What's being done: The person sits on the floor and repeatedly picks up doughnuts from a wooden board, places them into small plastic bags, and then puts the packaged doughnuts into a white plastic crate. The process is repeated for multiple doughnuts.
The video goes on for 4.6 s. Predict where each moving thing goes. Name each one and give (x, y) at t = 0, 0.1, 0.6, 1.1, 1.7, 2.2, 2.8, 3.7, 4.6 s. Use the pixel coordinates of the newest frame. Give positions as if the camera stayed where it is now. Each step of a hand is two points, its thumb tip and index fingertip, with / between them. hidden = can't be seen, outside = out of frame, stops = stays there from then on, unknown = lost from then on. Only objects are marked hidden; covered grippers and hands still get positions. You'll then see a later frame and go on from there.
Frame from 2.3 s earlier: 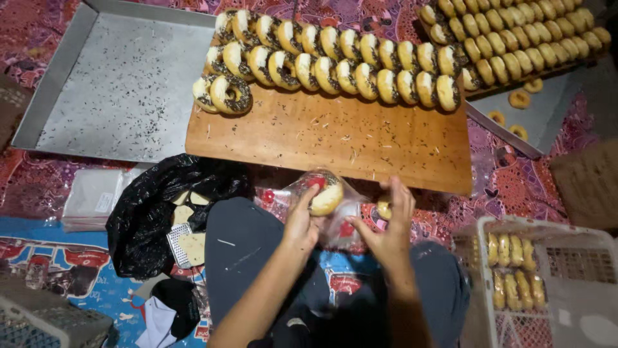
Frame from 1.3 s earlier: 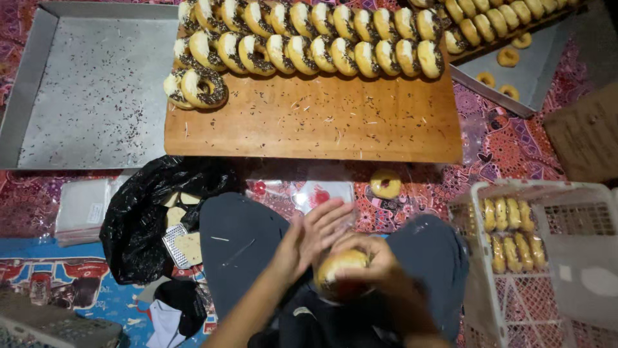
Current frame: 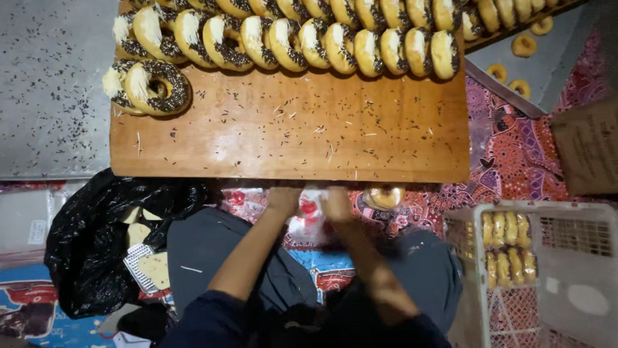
chocolate sprinkle and cream doughnut: (158, 88) (158, 88) (158, 88) (158, 88) (249, 122) (267, 217) (329, 237) (336, 314) (359, 203)
clear plastic bag with red logo: hidden hidden (310, 202) (139, 208) (185, 193) (228, 220) (330, 251) (335, 332) (362, 207)
left hand: (305, 211)/(305, 185) (307, 209)/(304, 178) (313, 211)/(298, 175) (102, 202)/(122, 190) (157, 200)/(180, 182) (228, 207)/(230, 186) (318, 233)/(283, 200) (311, 305)/(350, 288) (343, 212)/(338, 205)
right hand: (324, 192)/(332, 176) (304, 189)/(307, 172) (304, 201)/(314, 201) (150, 118)/(199, 67) (232, 148)/(280, 96) (252, 243)/(315, 180) (355, 252)/(357, 239) (341, 340)/(335, 313) (379, 211)/(384, 210)

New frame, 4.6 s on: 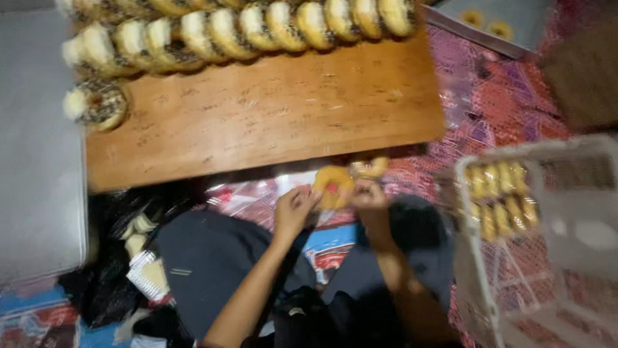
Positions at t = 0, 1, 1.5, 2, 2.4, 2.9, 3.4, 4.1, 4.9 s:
sprinkled doughnut in clear wrapper: (369, 166) (501, 264) hidden hidden hidden hidden hidden hidden hidden
chocolate sprinkle and cream doughnut: (333, 187) (513, 267) hidden hidden hidden hidden hidden hidden hidden
chocolate sprinkle and cream doughnut: (98, 104) (98, 104) (98, 104) (98, 104) (98, 104) (98, 104) (186, 235) (278, 236) outside
clear plastic bag with red logo: (333, 190) (526, 268) hidden hidden hidden hidden hidden hidden hidden
clear plastic bag with red logo: hidden hidden (303, 198) (277, 204) (138, 237) (65, 248) (136, 226) (273, 243) outside
left hand: (313, 198)/(309, 192) (305, 243)/(299, 218) (293, 206)/(272, 179) (269, 198)/(235, 181) (110, 242)/(128, 225) (25, 272)/(57, 241) (97, 243)/(125, 203) (259, 234)/(279, 225) (265, 342)/(313, 320)
right hand: (352, 191)/(357, 190) (519, 264)/(518, 258) (324, 196)/(323, 176) (280, 194)/(275, 189) (134, 173)/(151, 113) (164, 166)/(182, 97) (194, 264)/(233, 192) (295, 263)/(297, 250) (313, 337)/(302, 292)

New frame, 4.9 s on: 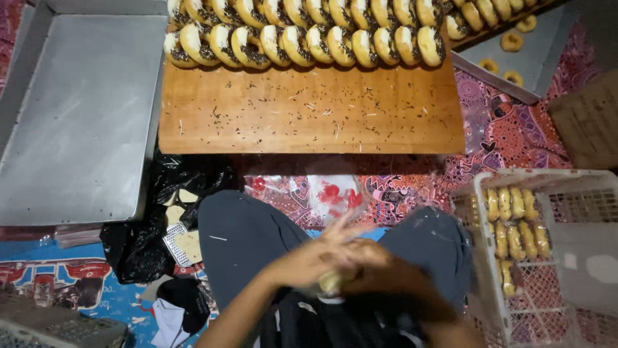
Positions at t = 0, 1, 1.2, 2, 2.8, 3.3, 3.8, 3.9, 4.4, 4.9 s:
chocolate sprinkle and cream doughnut: (333, 280) (353, 180) hidden hidden hidden hidden hidden hidden hidden hidden
chocolate sprinkle and cream doughnut: (431, 45) (431, 45) (431, 45) (431, 45) (431, 45) (431, 45) (434, 109) (425, 109) (356, 200) (324, 193)
clear plastic bag with red logo: (333, 280) (354, 182) hidden hidden hidden hidden hidden hidden hidden hidden
clear plastic bag with red logo: hidden hidden hidden (337, 208) (339, 190) (281, 195) (241, 209) (248, 204) (316, 185) (321, 188)
left hand: (321, 255)/(363, 241) (297, 212)/(288, 200) (314, 195)/(303, 186) (330, 210)/(317, 177) (338, 217)/(327, 179) (271, 180)/(283, 177) (237, 190)/(251, 186) (239, 190)/(253, 185) (292, 170)/(305, 163) (321, 194)/(330, 191)
right hand: (350, 279)/(343, 244) (358, 178)/(365, 173) (381, 174)/(393, 171) (325, 201)/(328, 195) (337, 202)/(341, 196) (387, 121)/(403, 99) (424, 122)/(478, 86) (419, 134)/(479, 109) (356, 212)/(424, 162) (336, 225)/(383, 175)

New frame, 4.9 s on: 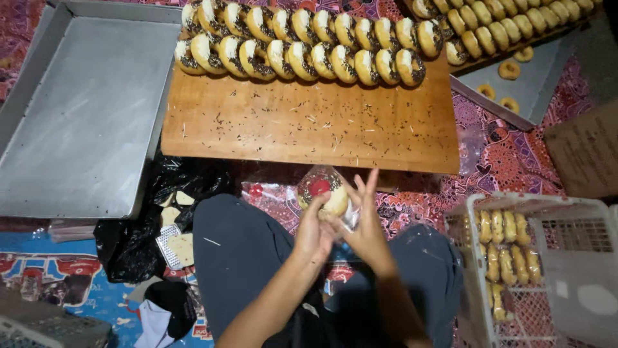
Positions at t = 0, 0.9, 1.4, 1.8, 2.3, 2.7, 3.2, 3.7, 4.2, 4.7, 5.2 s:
chocolate sprinkle and cream doughnut: (323, 193) (286, 214) (267, 225) (267, 227) (343, 200) (394, 182) stops
chocolate sprinkle and cream doughnut: (409, 68) (409, 68) (409, 68) (409, 68) (409, 68) (409, 68) (409, 68) (418, 120) (398, 163) (334, 198) (345, 251)
clear plastic bag with red logo: (322, 189) (286, 213) (268, 225) (267, 229) hidden hidden hidden hidden hidden hidden hidden
clear plastic bag with red logo: hidden hidden hidden hidden (329, 210) (330, 208) (308, 194) (271, 187) (317, 181) (329, 193) (345, 245)
left hand: (321, 195)/(329, 192) (323, 274)/(335, 264) (242, 226)/(247, 222) (254, 239)/(253, 234) (321, 220)/(316, 185) (324, 216)/(315, 181) (287, 183)/(296, 180) (260, 179)/(275, 178) (292, 165)/(312, 160) (329, 196)/(335, 190) (334, 233)/(340, 226)
right hand: (335, 224)/(382, 176) (358, 271)/(358, 258) (291, 220)/(284, 217) (294, 227)/(297, 225) (343, 190)/(345, 173) (323, 198)/(317, 177) (350, 198)/(352, 168) (415, 119)/(456, 93) (385, 177)/(451, 141) (339, 229)/(395, 177) (364, 227)/(359, 219)

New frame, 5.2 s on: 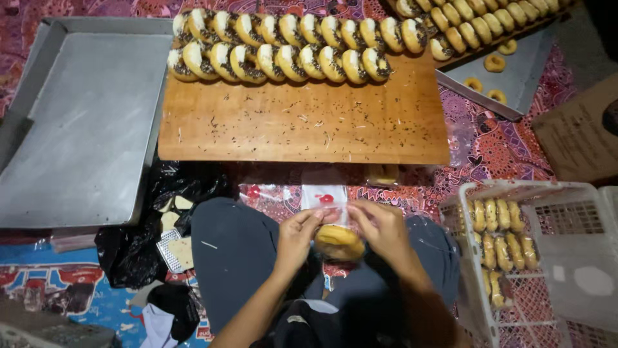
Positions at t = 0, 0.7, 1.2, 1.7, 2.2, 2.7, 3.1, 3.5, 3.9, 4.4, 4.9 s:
chocolate sprinkle and cream doughnut: (382, 175) (382, 175) (382, 175) (422, 225) (464, 278) (514, 342) hidden hidden hidden hidden hidden
chocolate sprinkle and cream doughnut: (338, 242) (318, 249) (232, 205) (362, 170) (444, 188) (549, 330) hidden hidden hidden hidden hidden
chocolate sprinkle and cream doughnut: (377, 65) (377, 65) (377, 65) (377, 65) (377, 65) (377, 65) (377, 65) (377, 65) (377, 65) (386, 67) (384, 121)
clear plastic bag with red logo: (336, 235) (319, 266) (238, 218) (355, 186) (408, 206) (526, 344) hidden hidden hidden hidden hidden
clear plastic bag with red logo: hidden hidden hidden hidden hidden hidden hidden (319, 202) (307, 196) (253, 180) (292, 165)
left hand: (325, 223)/(331, 217) (302, 226)/(327, 221) (226, 232)/(225, 234) (338, 194)/(337, 190) (385, 216)/(389, 203) (376, 262)/(384, 248) (301, 216)/(301, 206) (313, 210)/(301, 177) (295, 192)/(287, 189) (236, 178)/(253, 176) (270, 153)/(292, 146)
right hand: (354, 215)/(348, 208) (322, 271)/(315, 249) (265, 213)/(267, 213) (362, 185)/(363, 181) (418, 209)/(411, 192) (509, 341)/(543, 341) (496, 253)/(523, 248) (311, 192)/(307, 176) (318, 213)/(315, 199) (373, 76)/(416, 56) (363, 130)/(420, 104)

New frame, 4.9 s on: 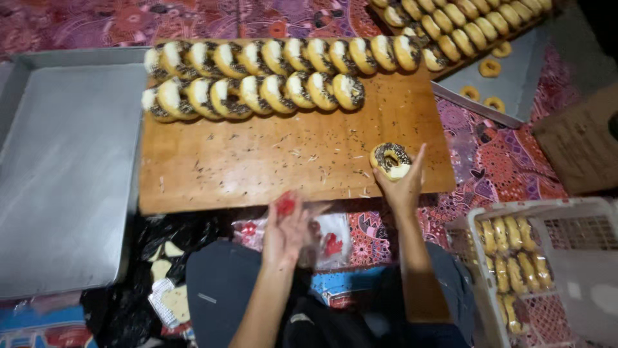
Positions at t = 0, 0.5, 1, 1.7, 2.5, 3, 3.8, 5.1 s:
chocolate sprinkle and cream doughnut: (391, 161) (332, 253) (341, 274) (339, 341) (273, 277) (380, 218) (380, 218) hidden
chocolate sprinkle and cream doughnut: (349, 92) (349, 92) (349, 92) (349, 92) (349, 92) (349, 92) (364, 97) (337, 232)
clear plastic bag with red logo: (295, 217) (316, 249) (339, 276) (338, 345) (272, 277) (380, 218) (380, 218) hidden
clear plastic bag with red logo: hidden hidden hidden hidden hidden (319, 244) (269, 238) (297, 228)
left hand: (270, 203)/(294, 193) (317, 231)/(315, 222) (325, 259)/(325, 252) (331, 346)/(357, 338) (250, 299)/(248, 283) (319, 230)/(311, 205) (248, 227)/(268, 220) (304, 226)/(316, 217)
right hand: (369, 173)/(430, 144) (335, 281)/(389, 214) (361, 265)/(355, 253) (345, 343)/(338, 323) (290, 274)/(291, 264) (313, 215)/(315, 204) (349, 94)/(397, 77) (346, 266)/(403, 217)

